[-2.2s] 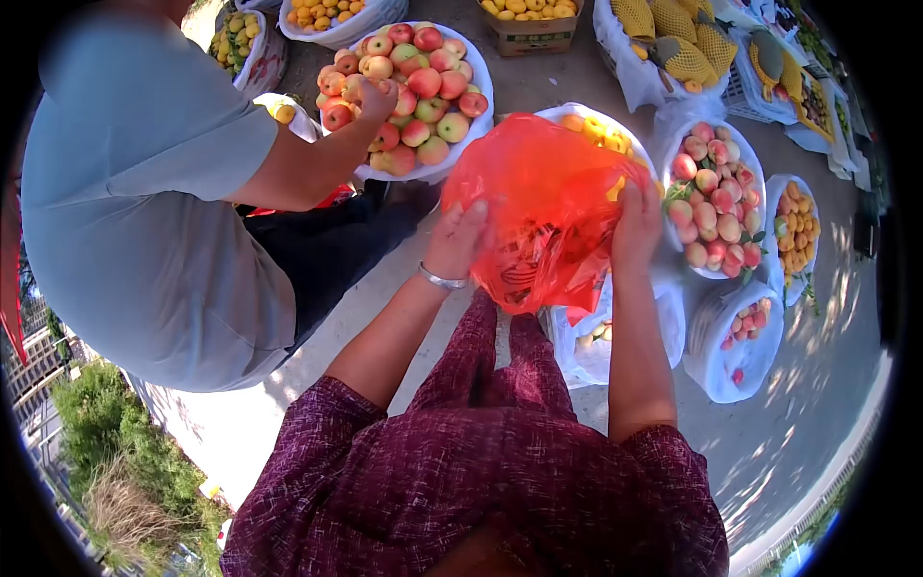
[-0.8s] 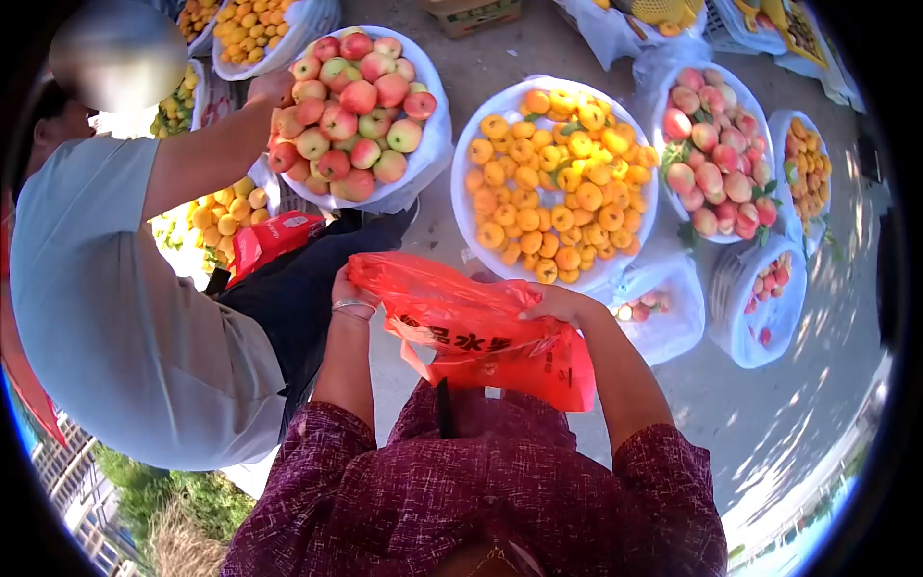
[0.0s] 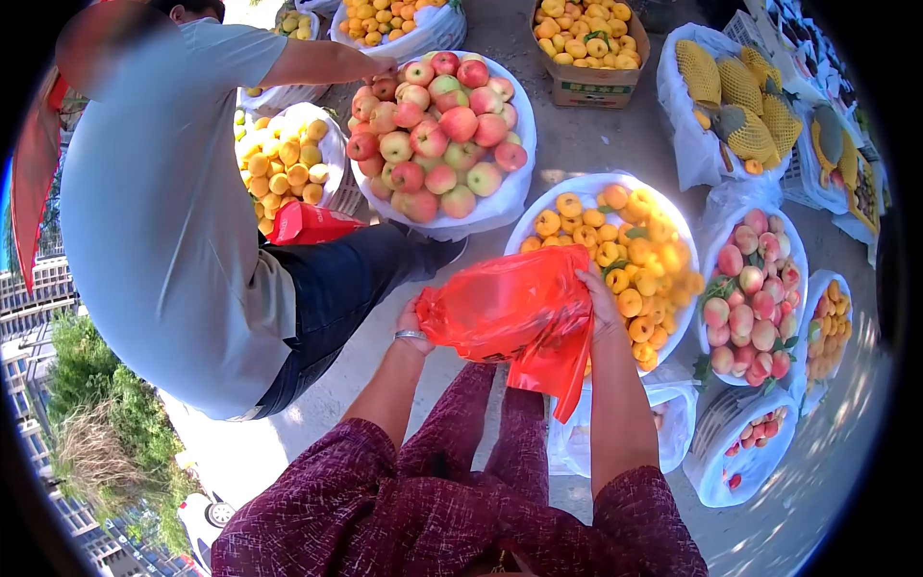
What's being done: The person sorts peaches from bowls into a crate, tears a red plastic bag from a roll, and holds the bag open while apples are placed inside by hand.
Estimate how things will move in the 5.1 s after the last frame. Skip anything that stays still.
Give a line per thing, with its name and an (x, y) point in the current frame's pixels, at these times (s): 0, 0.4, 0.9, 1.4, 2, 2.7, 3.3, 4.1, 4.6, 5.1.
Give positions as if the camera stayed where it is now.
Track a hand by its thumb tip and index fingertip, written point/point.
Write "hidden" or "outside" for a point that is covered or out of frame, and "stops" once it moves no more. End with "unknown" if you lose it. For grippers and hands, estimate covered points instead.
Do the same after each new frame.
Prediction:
red plastic shopping bag: (502, 300) (503, 297) (504, 291) (507, 292) (500, 291) (489, 296) (486, 285) (472, 306) (456, 319) (430, 341)
folded red plastic bag: (555, 372) (549, 364) (551, 362) (556, 363) (562, 365) (548, 369) (542, 367) (530, 393) (509, 417) (506, 424)
left hand: (420, 295)/(437, 286) (425, 291)/(445, 283) (427, 289)/(447, 280) (428, 286)/(448, 278) (415, 276)/(439, 266) (408, 278)/(433, 269) (393, 275)/(414, 265) (377, 307)/(397, 295) (373, 330)/(394, 317) (369, 342)/(391, 330)
right hand: (578, 271)/(573, 248) (572, 262)/(567, 238) (573, 260)/(568, 235) (575, 264)/(572, 239) (577, 263)/(573, 235) (559, 270)/(554, 242) (552, 261)/(546, 235) (548, 278)/(531, 258) (456, 333)/(459, 302) (456, 359)/(460, 322)

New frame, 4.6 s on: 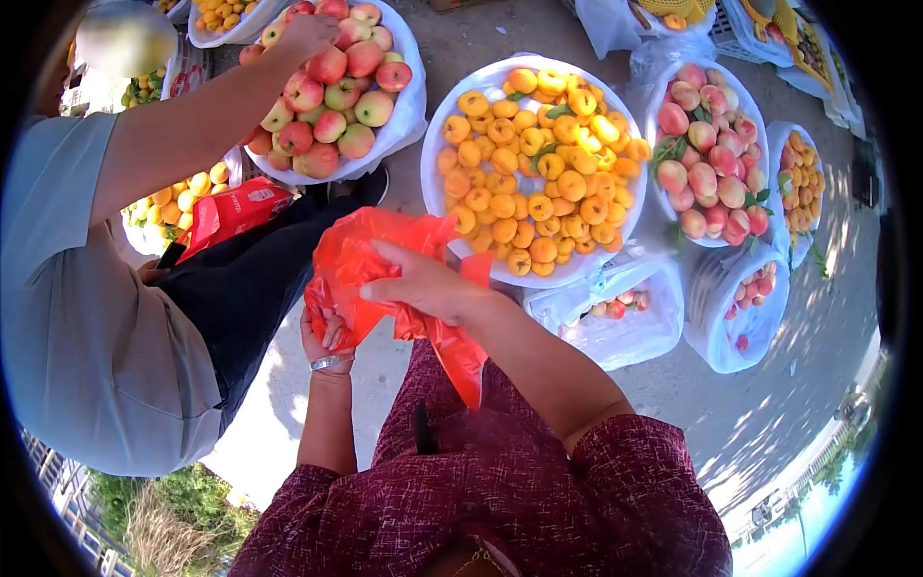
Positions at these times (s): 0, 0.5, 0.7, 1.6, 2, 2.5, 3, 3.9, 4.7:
red plastic shopping bag: (375, 267) (357, 299) (390, 279) (435, 163) (436, 168) (437, 169) (434, 167) (443, 152) (443, 181)
folded red plastic bag: (459, 358) (463, 363) (491, 336) (535, 211) (530, 211) (528, 212) (517, 208) (523, 213) (525, 219)
left hand: (305, 308)/(319, 287) (306, 322)/(321, 301) (310, 308)/(325, 288) (335, 209)/(351, 199) (340, 207)/(356, 201) (342, 209)/(358, 203) (344, 209)/(359, 205) (384, 167)/(413, 168) (357, 236)/(376, 220)
right hand: (364, 288)/(364, 250) (380, 312)/(378, 269) (425, 252)/(423, 212) (503, 88)/(492, 69) (503, 99)/(495, 77) (500, 99)/(491, 77) (495, 99)/(484, 77) (496, 104)/(481, 83) (509, 117)/(491, 95)

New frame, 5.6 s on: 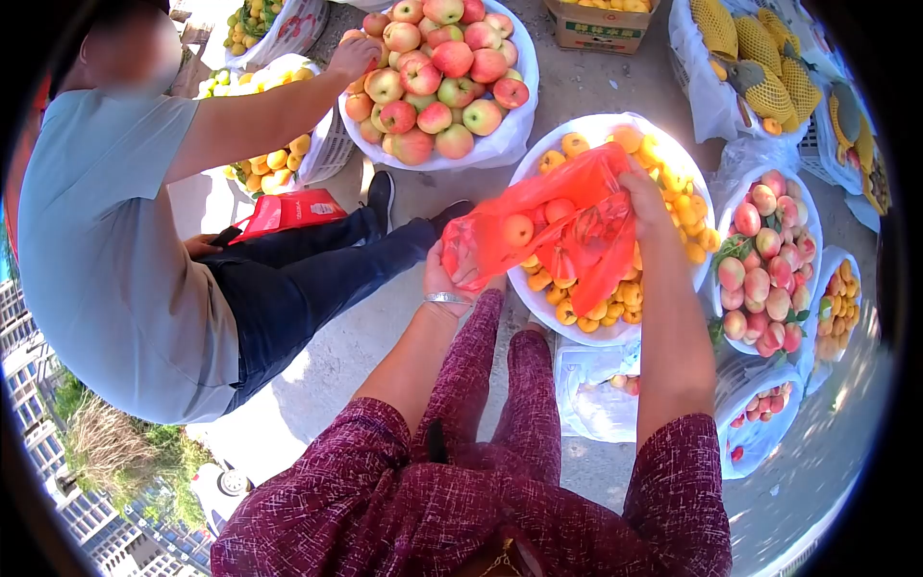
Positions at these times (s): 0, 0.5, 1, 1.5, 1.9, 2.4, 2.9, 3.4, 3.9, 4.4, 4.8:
red plastic shopping bag: (539, 213) (536, 214) (535, 213) (536, 211) (536, 209) (534, 209) (536, 209) (543, 221) (551, 233) (535, 237) (541, 230)
folded red plastic bag: (600, 274) (595, 272) (595, 273) (594, 274) (595, 272) (595, 270) (596, 271) (602, 285) (597, 290) (583, 300) (605, 312)
left hand: (441, 239)/(468, 232) (437, 238)/(462, 231) (439, 236)/(461, 235) (437, 237)/(458, 229) (439, 235)/(459, 226) (435, 233)/(456, 224) (435, 234)/(456, 224) (426, 226)/(446, 218) (431, 227)/(448, 218) (440, 206)/(460, 202) (424, 239)/(440, 229)

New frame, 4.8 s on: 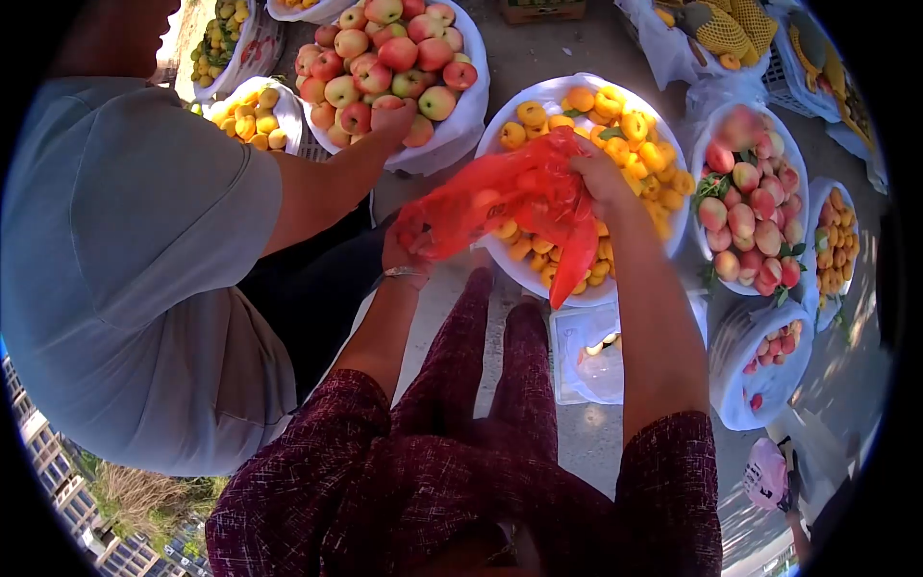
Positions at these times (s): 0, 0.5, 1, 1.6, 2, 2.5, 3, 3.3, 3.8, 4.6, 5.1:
red plastic shopping bag: (498, 195) (496, 192) (511, 190) (507, 200) (505, 200) (499, 196) (497, 195) (495, 194) (500, 192) (506, 189) (521, 189)
folded red plastic bag: (574, 263) (570, 257) (572, 266) (579, 261) (575, 261) (566, 261) (561, 257) (560, 255) (567, 253) (569, 248) (590, 240)
left hand: (392, 223)/(405, 211) (398, 220)/(410, 208) (512, 209)/(512, 192) (411, 228)/(429, 214) (403, 230)/(421, 217) (400, 230)/(418, 217) (400, 229)/(419, 216) (399, 228)/(418, 217) (399, 226)/(416, 216) (404, 223)/(409, 212) (411, 213)/(414, 196)
right hand: (558, 158)/(547, 133) (559, 156)/(548, 131) (563, 160)/(553, 136) (567, 166)/(558, 140) (564, 164)/(553, 139) (559, 161)/(548, 137) (555, 161)/(545, 136) (558, 161)/(549, 134) (570, 157)/(563, 131) (575, 151)/(568, 132) (604, 149)/(604, 131)

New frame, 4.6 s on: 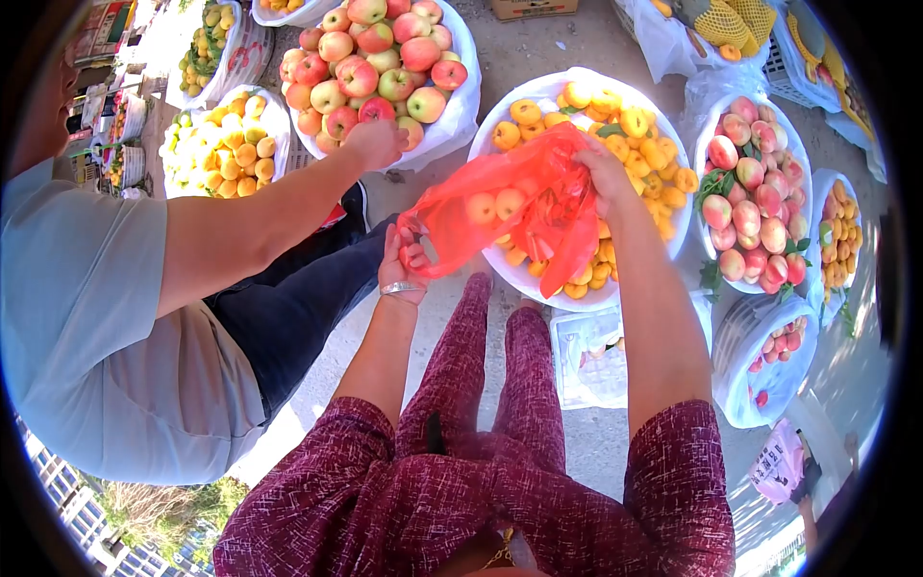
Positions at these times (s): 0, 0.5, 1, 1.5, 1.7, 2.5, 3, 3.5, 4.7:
red plastic shopping bag: (500, 195) (516, 195) (526, 206) (530, 219) (517, 226) (515, 235) (505, 239) (513, 233) (499, 211)
folded red plastic bag: (568, 255) (589, 247) (601, 272) (584, 290) (610, 269) (527, 256) (564, 316) (547, 320) (585, 389)
white lined crate of peaches: (613, 353) (613, 353) (613, 353) (613, 353) (613, 353) (613, 353) (613, 353) (613, 353) (628, 338)
left hand: (394, 234)/(399, 222) (400, 224)/(403, 205) (400, 230)/(403, 213) (399, 237)/(406, 223) (400, 235)/(409, 228) (409, 238)/(423, 240) (405, 257)/(407, 247) (424, 265)/(421, 257) (414, 238)/(426, 225)
right hand: (573, 152)/(564, 131) (604, 149)/(603, 129) (620, 171)/(617, 160) (598, 217)/(609, 203) (592, 245)/(600, 234) (568, 251)/(577, 246) (590, 230)/(583, 224) (585, 234)/(578, 229) (636, 387)/(631, 388)

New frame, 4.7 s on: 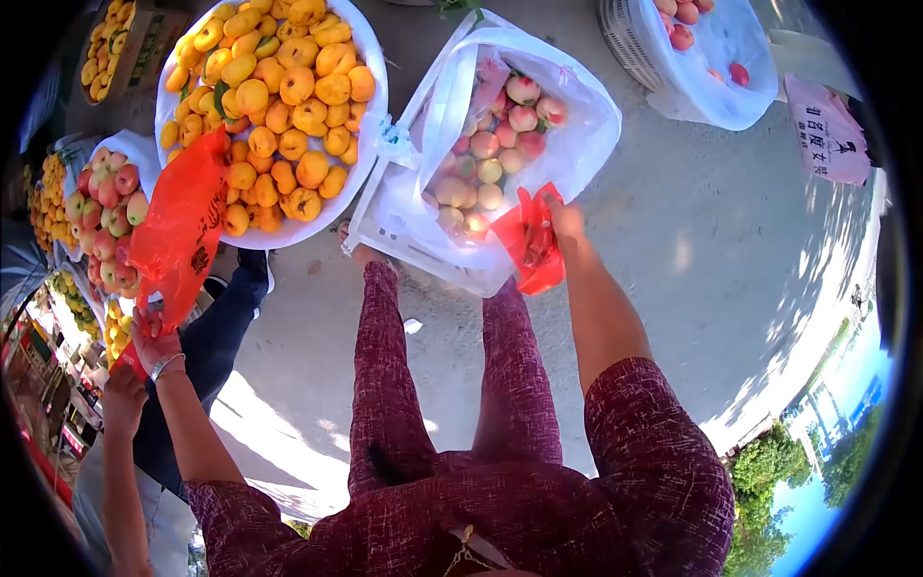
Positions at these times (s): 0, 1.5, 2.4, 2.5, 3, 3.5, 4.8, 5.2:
red plastic shopping bag: (180, 228) (183, 234) (207, 255) (210, 255) (204, 234) (154, 232) (134, 230) (134, 208)
folded red plastic bag: (534, 242) (655, 201) (583, 185) stops
white lined crate of peaches: (487, 156) (567, 128) (577, 138) stops
crumpled white tissue: (394, 140) (394, 140) (411, 97) (404, 70) hidden hidden hidden hidden
left hand: (133, 321)/(138, 304) (141, 336)/(147, 314) (141, 337)/(148, 318) (140, 338)/(147, 320) (127, 316)/(136, 298) (112, 324)/(119, 303) (152, 298)/(151, 287) (148, 279)/(161, 272)
right hand: (548, 195)/(553, 201) (647, 96)/(647, 102) (429, 119)/(431, 109) (440, 113)/(442, 95) (560, 112)/(563, 113) (168, 284)/(139, 226) (101, 157)/(110, 168) (114, 117)/(113, 130)

